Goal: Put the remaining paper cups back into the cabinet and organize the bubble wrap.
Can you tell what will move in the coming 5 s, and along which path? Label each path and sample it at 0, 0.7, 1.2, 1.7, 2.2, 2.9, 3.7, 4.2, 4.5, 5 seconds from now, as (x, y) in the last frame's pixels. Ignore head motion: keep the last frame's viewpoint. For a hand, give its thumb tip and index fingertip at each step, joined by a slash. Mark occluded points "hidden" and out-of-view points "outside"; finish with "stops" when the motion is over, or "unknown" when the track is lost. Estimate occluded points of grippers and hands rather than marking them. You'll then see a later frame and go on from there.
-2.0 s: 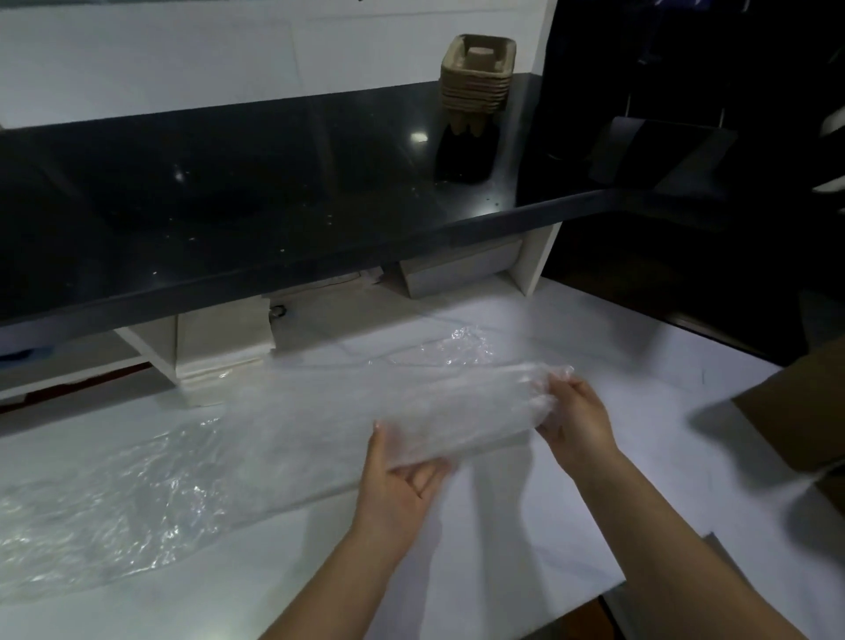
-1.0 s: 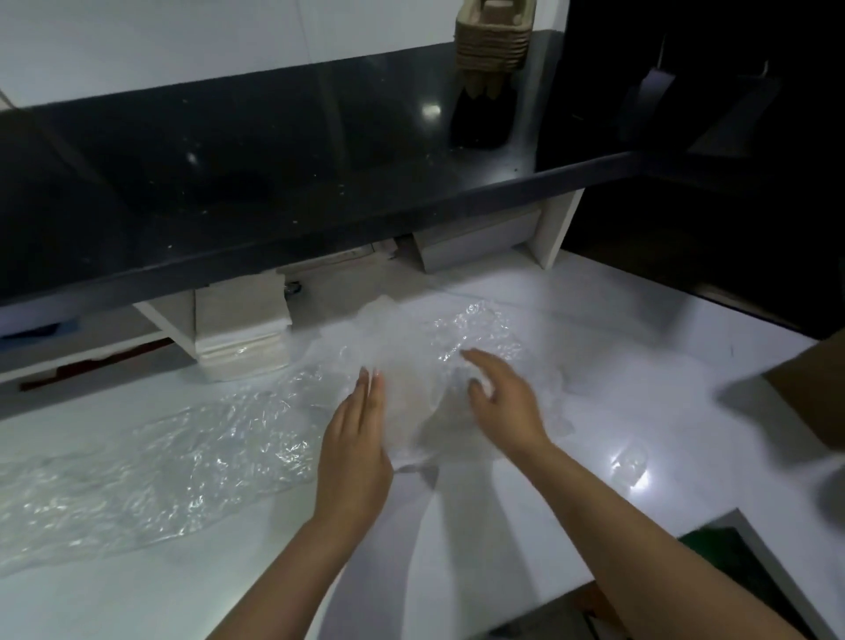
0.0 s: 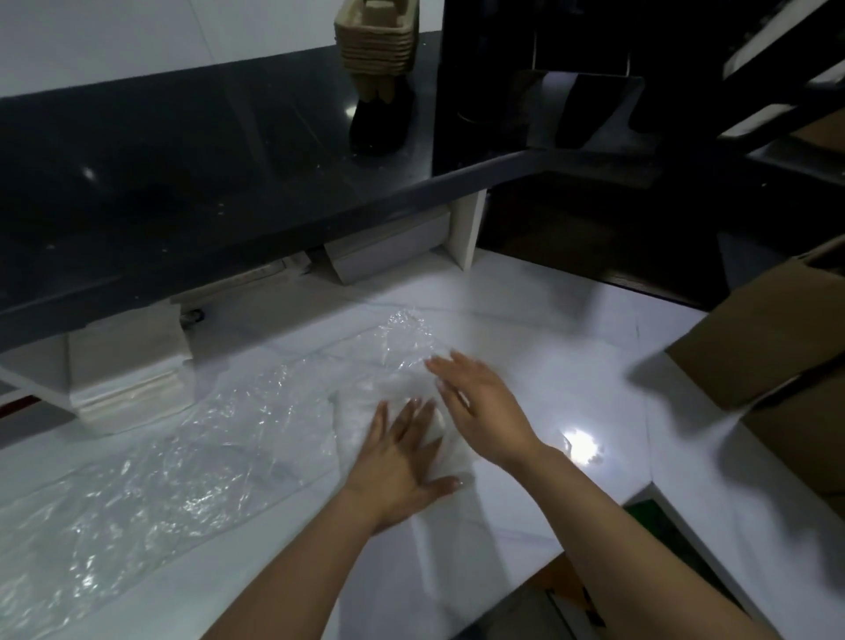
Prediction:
cloudy white plastic wrap: (403, 433) (404, 421) (393, 432) (407, 432) (402, 428) (401, 436) (445, 454) (452, 462) (449, 476) (442, 460)
left hand: (462, 475)/(451, 420) (426, 476)/(378, 380) (427, 490)/(377, 383) (407, 449)/(369, 389) (358, 430)/(338, 398) (369, 445)/(366, 443) (404, 501)/(442, 433) (436, 501)/(481, 462) (403, 520)/(459, 476) (371, 499)/(418, 466)
right hand: (441, 383)/(424, 360) (465, 440)/(459, 382) (397, 448)/(406, 396) (437, 429)/(453, 373) (432, 434)/(463, 385) (408, 454)/(438, 393) (495, 406)/(486, 394) (484, 397)/(486, 360) (453, 453)/(439, 405) (465, 450)/(473, 403)

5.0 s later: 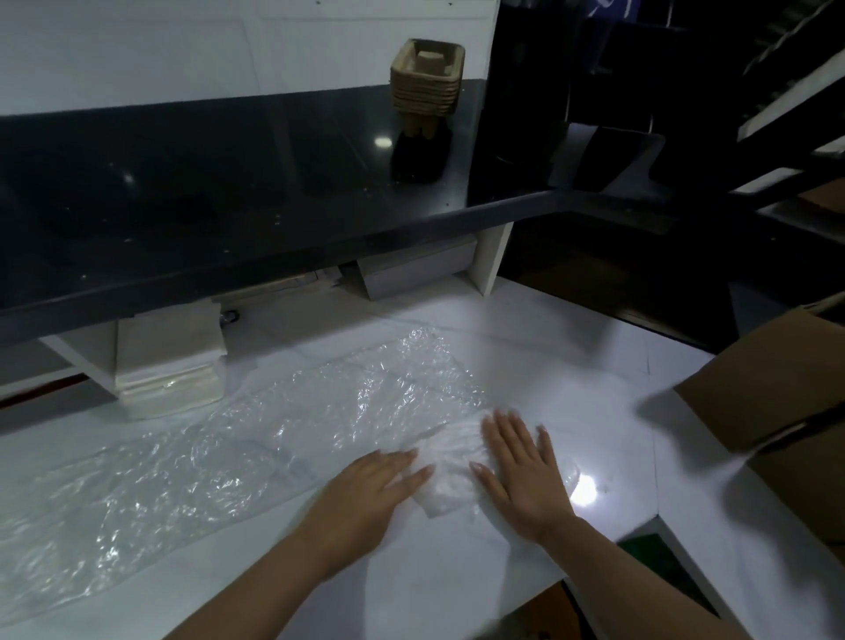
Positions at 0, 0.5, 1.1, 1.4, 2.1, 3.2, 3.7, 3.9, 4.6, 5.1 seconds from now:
cloudy white plastic wrap: (456, 465) (505, 442) (521, 424) stops
clear crinkled plastic sleeve: (224, 459) (224, 459) (224, 459) (213, 451) (181, 470) (283, 377) (270, 416) (276, 435) (252, 462) (269, 459)
left hand: (382, 498)/(429, 470) (483, 482)/(455, 449) (450, 411)/(439, 395) (352, 436)/(320, 400) (419, 401)/(375, 342) (324, 339)/(337, 316) (189, 454)/(199, 438) (169, 483)/(170, 474) (135, 547)/(128, 552) (157, 539)/(140, 483)
right hand: (476, 459)/(486, 417) (534, 446)/(536, 401) (499, 368)/(504, 346) (440, 370)/(469, 358) (426, 337)/(435, 343) (367, 408)/(360, 396) (413, 403)/(411, 388) (412, 399)/(414, 380) (410, 449)/(406, 406) (336, 454)/(350, 393)

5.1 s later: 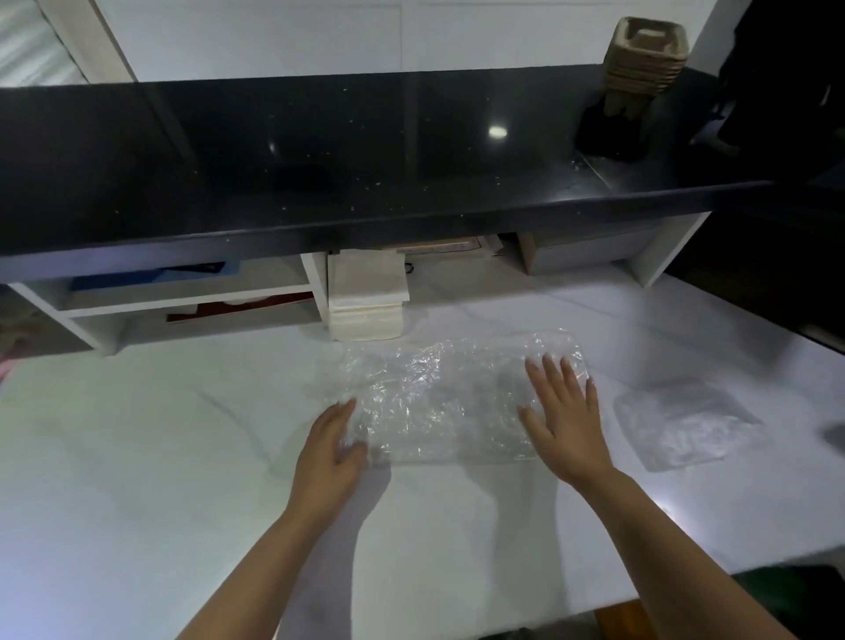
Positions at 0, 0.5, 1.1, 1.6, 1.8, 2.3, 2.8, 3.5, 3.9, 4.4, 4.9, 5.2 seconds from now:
clear crinkled plastic sleeve: (456, 399) (459, 408) (438, 411) (415, 411) (417, 411) (418, 413) (425, 413) (458, 377) (472, 395) (481, 401) stops
left hand: (360, 443)/(349, 395) (348, 419)/(353, 410) (333, 426)/(363, 379) (380, 426)/(351, 373) (380, 424)/(352, 375) (332, 418)/(289, 384) (320, 446)/(303, 453) (485, 366)/(484, 364) (535, 420)/(525, 400) (466, 401)/(454, 364) (480, 413)/(457, 364) (477, 413)/(453, 369)
right hand: (525, 405)/(532, 355) (514, 413)/(510, 390) (477, 411)/(496, 361) (438, 431)/(448, 371) (466, 414)/(480, 364) (477, 391)/(489, 350) (405, 436)/(419, 376) (483, 409)/(470, 397) (552, 385)/(549, 346) (481, 413)/(487, 372) (486, 425)/(489, 369) (482, 428)/(487, 370)

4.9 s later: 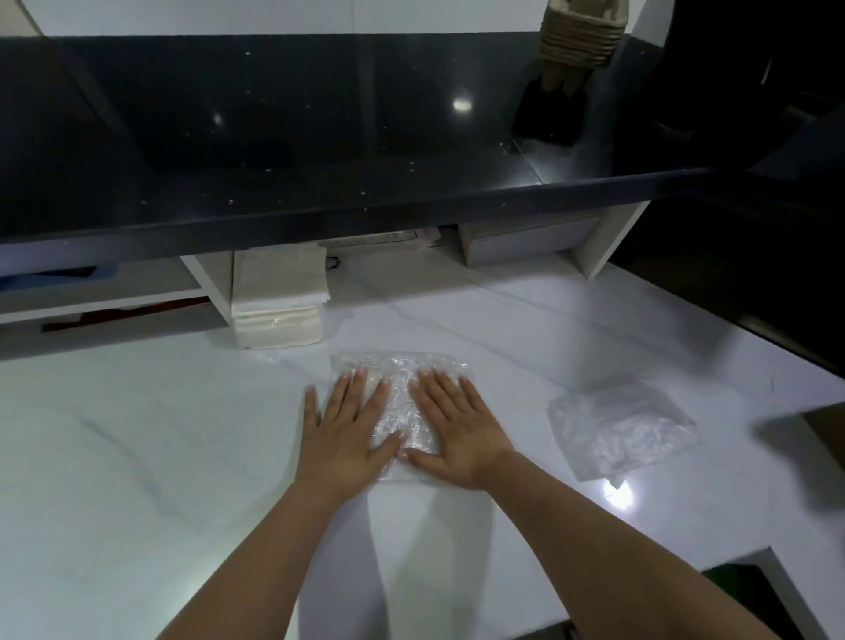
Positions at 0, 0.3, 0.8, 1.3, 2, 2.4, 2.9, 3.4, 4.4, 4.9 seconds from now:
cloudy white plastic wrap: (621, 429) (621, 429) (621, 429) (614, 431) (514, 364) (405, 403) (401, 412) (353, 442) outside outside
clear crinkled plastic sleeve: (400, 416) (398, 416) (405, 424) (418, 425) (418, 425) (418, 425) (396, 434) (351, 469) outside outside
left hand: (399, 429)/(380, 373) (398, 428)/(377, 377) (409, 427)/(409, 385) (586, 430)/(583, 434) (457, 363)/(456, 347) (348, 400)/(344, 382) (381, 397)/(332, 385) (319, 446)/(295, 415) outside outside
right hand: (405, 444)/(414, 378) (402, 446)/(412, 378) (478, 398)/(476, 371) (647, 409)/(690, 407) (556, 371)/(568, 349) (454, 406)/(459, 393) (443, 417)/(466, 413) (395, 431)/(414, 415) outside outside

